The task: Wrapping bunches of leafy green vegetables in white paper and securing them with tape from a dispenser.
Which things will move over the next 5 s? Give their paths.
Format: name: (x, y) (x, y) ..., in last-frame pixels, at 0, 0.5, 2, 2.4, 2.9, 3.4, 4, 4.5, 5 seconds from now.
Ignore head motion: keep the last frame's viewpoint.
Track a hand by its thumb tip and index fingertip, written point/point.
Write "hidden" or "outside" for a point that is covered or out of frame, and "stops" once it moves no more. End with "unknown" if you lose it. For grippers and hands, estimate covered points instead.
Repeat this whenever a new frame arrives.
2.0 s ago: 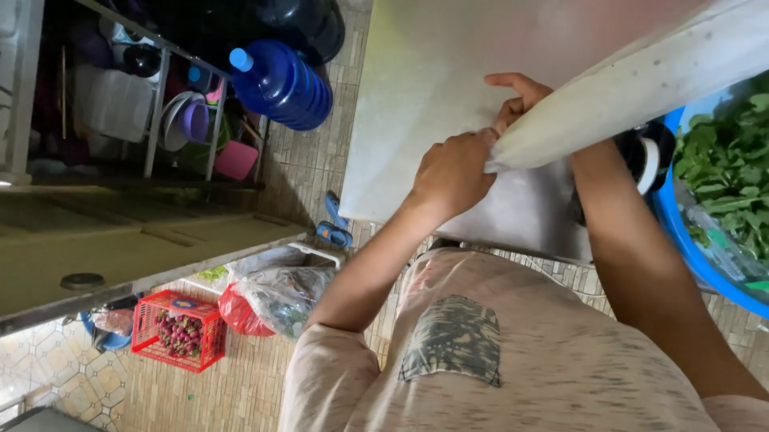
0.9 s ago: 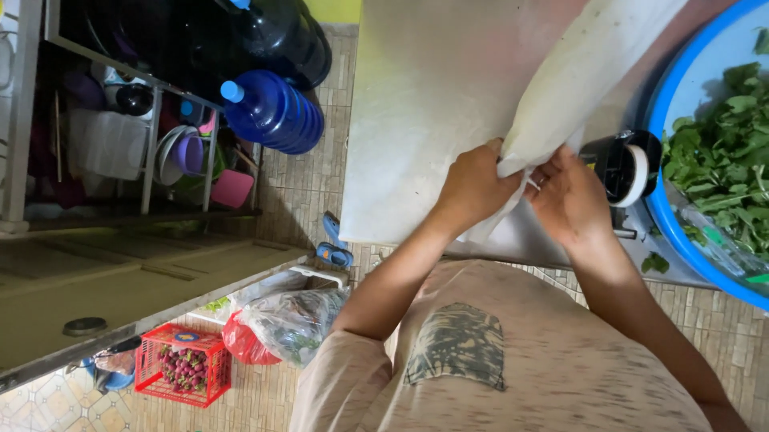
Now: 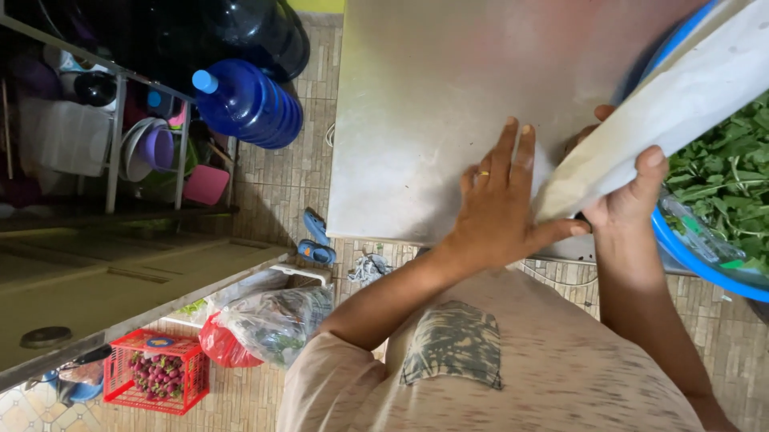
white paper-wrapped vegetable bundle: (655, 114) (657, 146) (646, 118) (720, 184) (686, 151) (631, 94) (502, 109) (520, 100) (532, 102)
left hand: (581, 231)/(527, 128) (546, 193)/(554, 176) (519, 165)/(542, 149) (626, 254)/(614, 209) (642, 229)/(622, 150) (559, 186)/(549, 113) (445, 160)/(465, 147) (463, 175)/(459, 175) (452, 153)/(459, 152)
right hand: (656, 156)/(602, 115) (663, 180)/(618, 135) (631, 160)/(628, 111) (745, 138)/(727, 144) (699, 119)/(669, 132) (658, 107)/(603, 73) (502, 98)/(510, 92) (497, 106)/(523, 86) (516, 110)/(541, 85)

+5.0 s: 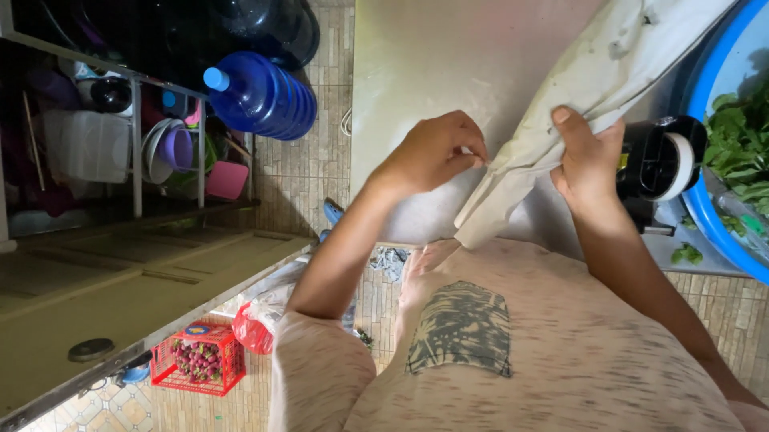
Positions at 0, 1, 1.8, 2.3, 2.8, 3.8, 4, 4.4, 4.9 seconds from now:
white paper-wrapped vegetable bundle: (571, 102) (561, 100) (554, 98) (535, 99) (502, 112) (488, 117) (485, 117) (477, 117) (477, 113)
left hand: (479, 161)/(487, 160) (513, 148)/(521, 136) (507, 170)/(508, 144) (500, 175)/(501, 152) (402, 172)/(395, 168) (536, 105)/(561, 90) (567, 129)/(550, 119) (538, 93)/(543, 95) (562, 90)/(552, 86)
right hand: (551, 109)/(581, 80) (546, 95)/(576, 61) (592, 80)/(568, 56) (557, 86)/(557, 68) (514, 129)/(506, 138) (590, 99)/(585, 100) (609, 92)/(602, 103) (591, 130)/(583, 89) (574, 126)/(592, 80)

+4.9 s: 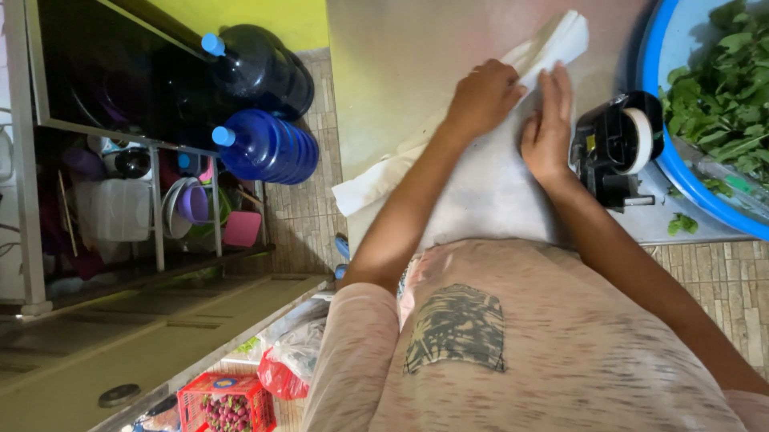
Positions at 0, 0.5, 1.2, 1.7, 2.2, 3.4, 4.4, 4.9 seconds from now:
white paper-wrapped vegetable bundle: (451, 120) (459, 120) (467, 126) (463, 111) (476, 133) (459, 126) stops
left hand: (524, 87)/(516, 86) (531, 94)/(526, 110) (494, 91)/(480, 77) (485, 131)/(481, 124) (479, 141)/(475, 139) (568, 195)/(552, 201) (617, 205)/(624, 183) (611, 213)/(620, 217)
right hand: (541, 117)/(544, 72) (558, 101)/(564, 102) (514, 107)/(500, 92) (504, 130)/(500, 103) (508, 134)/(502, 121) (694, 174)/(691, 175) (669, 249)/(659, 253) (659, 364)/(650, 362)

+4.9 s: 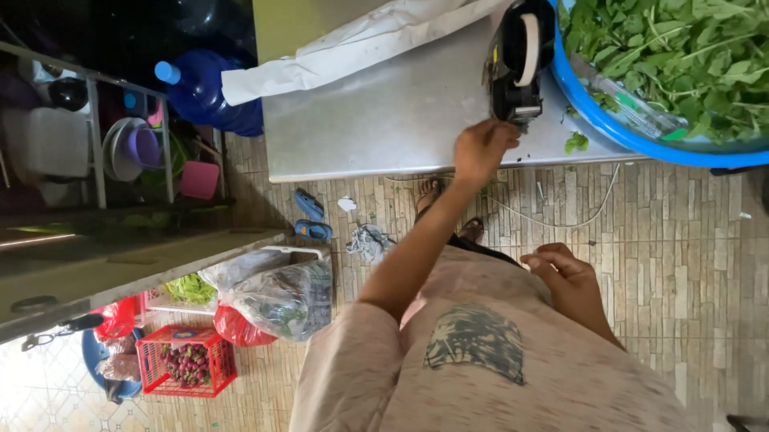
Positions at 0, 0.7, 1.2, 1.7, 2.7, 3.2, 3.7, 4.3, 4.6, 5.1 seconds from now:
white paper-wrapped vegetable bundle: (367, 42) (367, 42) (367, 42) (367, 42) (374, 26) (375, 12) outside outside outside outside
strip of clear tape: hidden (500, 159) (356, 72) (343, 7) (359, 28) (365, 52) (377, 55) (366, 24) (360, 3) outside
left hand: (506, 126)/(515, 132) (501, 134)/(499, 125) (331, 8)/outside outside (350, 64)/(341, 19) (337, 48)/(341, 22) (339, 29)/outside (284, 6)/outside outside outside
right hand: (530, 261)/(525, 262) (514, 245)/(510, 242) (386, 122)/(390, 117) (366, 70)/(373, 66) (372, 77)/(378, 69) (374, 71)/(377, 67) (393, 54)/(399, 54) outside outside outside

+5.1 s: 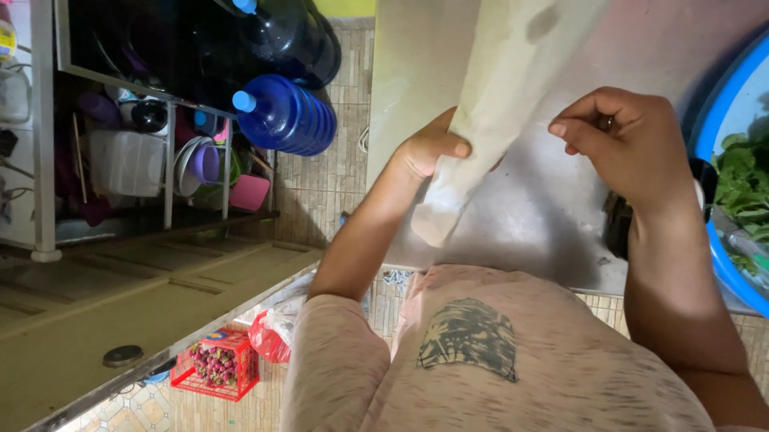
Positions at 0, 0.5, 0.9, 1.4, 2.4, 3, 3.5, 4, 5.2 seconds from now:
white paper-wrapped vegetable bundle: (505, 84) (530, 87) (519, 81) (513, 84) (515, 151) (498, 150) (498, 147) (489, 152) (477, 143)
left hand: (467, 154)/(504, 138) (495, 143)/(522, 123) (504, 132)/(520, 105) (512, 127)/(504, 91) (535, 160)/(527, 140) (552, 134)/(530, 144) (550, 124)/(536, 133) (548, 169)/(551, 134) (548, 140)/(535, 142)
right hand: (556, 124)/(557, 128) (553, 127)/(554, 131) (542, 117)/(543, 121) (516, 156)/(526, 105) (583, 132)/(577, 128) (585, 154)/(632, 94) (556, 180)/(553, 125) (559, 164)/(560, 127) (609, 125)/(572, 104)

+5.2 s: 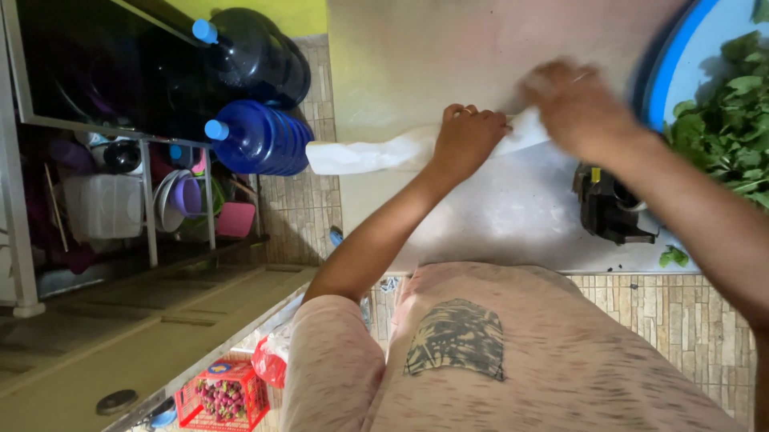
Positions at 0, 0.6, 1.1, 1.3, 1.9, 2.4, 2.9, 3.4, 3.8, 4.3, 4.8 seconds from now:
white paper-wrapped vegetable bundle: (445, 142) (448, 137) (460, 151) (471, 166) (453, 157) (447, 158) (445, 164) (443, 165) (462, 153) stops
left hand: (508, 130)/(497, 133) (479, 149)/(483, 111) (498, 176)/(485, 135) (502, 177)/(494, 157) (490, 146)/(498, 142) (499, 177)/(500, 115) (504, 152)/(500, 151) (484, 156)/(490, 149) (500, 180)/(503, 121) (572, 213)/(572, 192) (621, 241)/(615, 218)
right hand: (562, 108)/(525, 92) (509, 132)/(513, 111) (524, 152)/(516, 125) (524, 138)/(519, 127) (542, 167)/(527, 115) (544, 142)/(544, 124) (518, 167)/(518, 127) (518, 165)/(510, 122) (710, 159)/(706, 179) (645, 213)/(627, 212) (641, 222)/(629, 225)

